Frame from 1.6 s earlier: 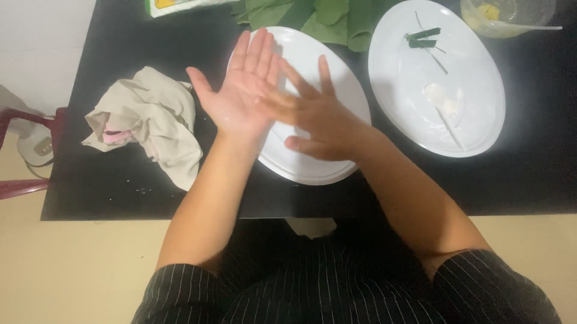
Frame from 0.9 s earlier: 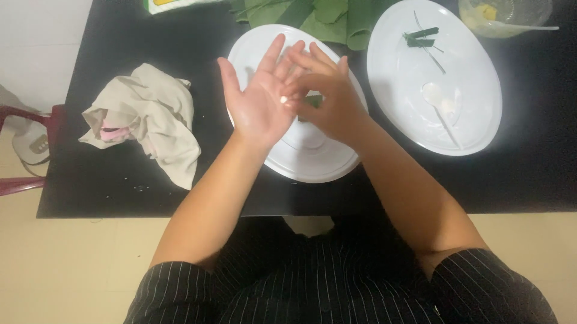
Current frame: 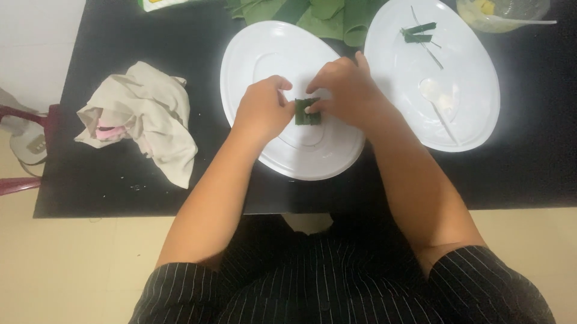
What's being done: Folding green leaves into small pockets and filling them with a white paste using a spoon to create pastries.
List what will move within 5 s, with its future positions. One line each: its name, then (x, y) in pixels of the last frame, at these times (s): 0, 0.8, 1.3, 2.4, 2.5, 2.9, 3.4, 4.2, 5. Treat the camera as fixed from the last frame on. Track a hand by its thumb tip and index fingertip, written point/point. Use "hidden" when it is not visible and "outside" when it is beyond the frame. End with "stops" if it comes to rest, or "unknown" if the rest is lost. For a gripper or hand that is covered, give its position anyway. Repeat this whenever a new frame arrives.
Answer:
small square of green leaf: (307, 112) (303, 103) (306, 106) (309, 80) (307, 79) (300, 76) (286, 77) (294, 70) (299, 69)
small ball of white dough: (307, 110) (304, 103) (305, 105) (304, 83) (301, 81) (294, 79) (294, 76) stops
translucent plastic spoon: (440, 113) (440, 113) (440, 113) (445, 111) (445, 111) (441, 58) (316, 74) (313, 81) (313, 83)
left hand: (288, 103)/(289, 89) (290, 109)/(290, 91) (288, 110)/(292, 89) (292, 77)/(304, 67) (290, 76)/(300, 67) (284, 70)/(293, 64) (273, 71)/(281, 61) (273, 68)/(289, 60) (263, 61)/(292, 55)
right hand: (310, 111)/(313, 98) (323, 85)/(320, 86) (318, 88)/(316, 93) (410, 81)/(454, 70) (433, 106)/(476, 90) (441, 70)/(445, 69) (319, 85)/(311, 69) (315, 89)/(309, 81) (315, 91)/(307, 82)

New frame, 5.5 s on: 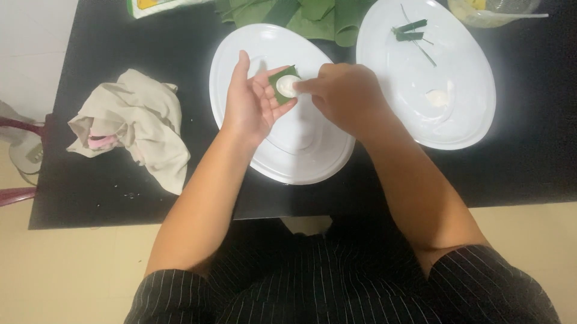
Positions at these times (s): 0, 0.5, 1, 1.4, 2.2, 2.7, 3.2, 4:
small square of green leaf: (284, 85) (284, 89) (284, 94) (282, 92) (281, 75) stops
small ball of white dough: (287, 86) (286, 89) (284, 93) (284, 91) (286, 76) (286, 73) stops
translucent plastic spoon: (301, 89) (300, 92) (298, 96) (298, 94) (305, 82) (305, 79) (308, 75) (310, 76)
left hand: (243, 53)/(291, 65) (261, 63)/(290, 76) (265, 66)/(287, 82) (261, 60)/(286, 72) (279, 75)/(287, 58) (279, 74)/(286, 55) (277, 67)/(285, 50) (281, 77)/(288, 55)
right hand: (318, 91)/(298, 90) (312, 93)/(307, 93) (312, 96)/(309, 98) (316, 93)/(303, 97) (321, 84)/(299, 80) (323, 81)/(297, 78) stops

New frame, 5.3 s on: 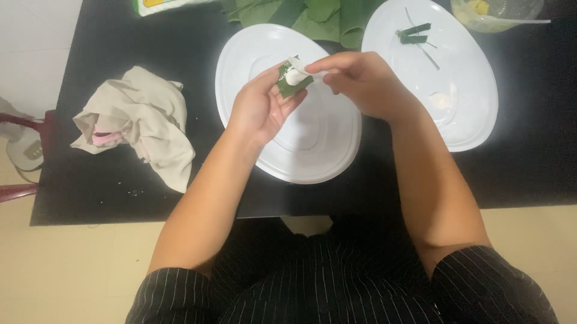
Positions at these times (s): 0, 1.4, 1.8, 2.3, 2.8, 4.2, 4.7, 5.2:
small square of green leaf: (293, 78) (274, 73) (276, 71) (275, 72) (271, 74) (306, 91) (302, 92) (308, 87)
small ball of white dough: (293, 77) (276, 75) (277, 73) (277, 76) (272, 75) (307, 92) (303, 93) (309, 89)
translucent plastic spoon: (319, 72) (297, 89) (292, 87) (292, 90) (301, 71) (412, 95) stops
white plastic spoon: (512, 21) (512, 21) (512, 21) (512, 21) (512, 21) (516, 15) outside (379, 54)
left hand: (279, 71)/(293, 62) (258, 74)/(268, 58) (257, 72)/(269, 55) (259, 74)/(271, 60) (255, 71)/(265, 59) (280, 66)/(300, 68) (277, 69)/(296, 71) (285, 73)/(309, 73)
right hand: (330, 76)/(308, 73) (308, 95)/(289, 85) (307, 97)/(290, 87) (308, 99)/(291, 88) (322, 77)/(306, 64) (515, 20)/(519, 14) (561, 1)/outside (421, 43)/(405, 51)

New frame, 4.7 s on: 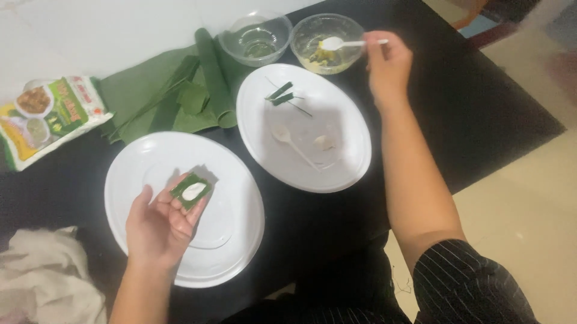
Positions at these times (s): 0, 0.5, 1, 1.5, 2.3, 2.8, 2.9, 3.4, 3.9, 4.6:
white plastic spoon: (350, 43) (216, 161) (207, 179) (210, 174) (347, 56) (327, 77) (321, 84) stops
left hand: (153, 185)/(180, 172) (166, 183)/(192, 171) (166, 185)/(193, 172) (167, 186)/(193, 173) (166, 185)/(188, 173) (158, 183)/(186, 172) (155, 183)/(188, 172) (158, 183)/(202, 176) (181, 190)/(196, 177) (201, 205)/(197, 172)
right hand: (370, 42)/(364, 39) (259, 128)/(253, 135) (245, 151)/(238, 158) (246, 150)/(239, 158) (371, 50)/(359, 45) (335, 55)/(334, 49) (258, 104)/(247, 96) (203, 181)/(192, 178) (208, 189)/(201, 190) (207, 192)/(199, 186)

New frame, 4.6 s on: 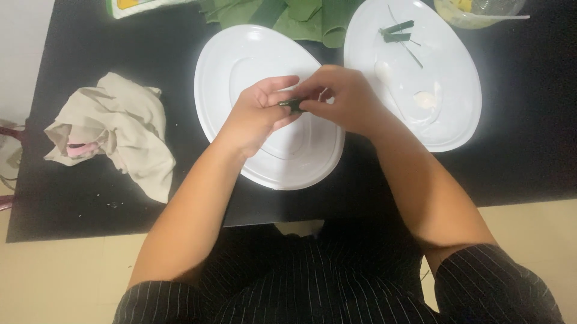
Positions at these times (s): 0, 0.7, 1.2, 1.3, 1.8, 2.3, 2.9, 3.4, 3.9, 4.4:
left hand: (292, 112)/(296, 79) (287, 108)/(293, 90) (292, 107)/(297, 92) (292, 107)/(297, 91) (291, 103)/(297, 93) (293, 104)/(296, 94) (292, 102)/(292, 92) (293, 99)/(290, 90) (298, 104)/(292, 93) (294, 103)/(293, 97)

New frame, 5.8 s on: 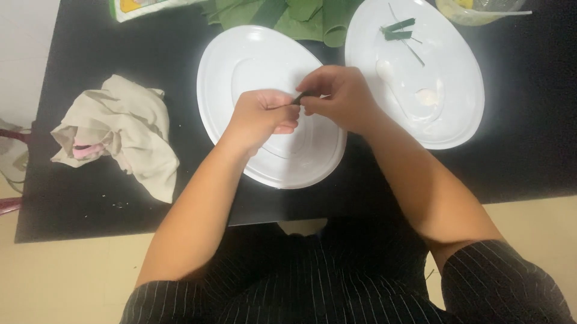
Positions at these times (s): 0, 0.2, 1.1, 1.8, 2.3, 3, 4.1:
small square of green leaf: (299, 98) (290, 81) (258, 56) (266, 56) (274, 62) (288, 66) (287, 73)
thin green leaf strip: hidden hidden (239, 3) outside outside (276, 69) (267, 75)
left hand: (300, 108)/(295, 104) (289, 94)/(290, 96) (258, 65)/(264, 66) (261, 70)/(270, 69) (273, 78)/(264, 97) (282, 78)/(290, 74) (279, 76)/(284, 81)
right hand: (304, 100)/(301, 90) (310, 74)/(309, 65) outside/(278, 11) outside outside (301, 76)/(300, 51) (290, 80)/(287, 82)

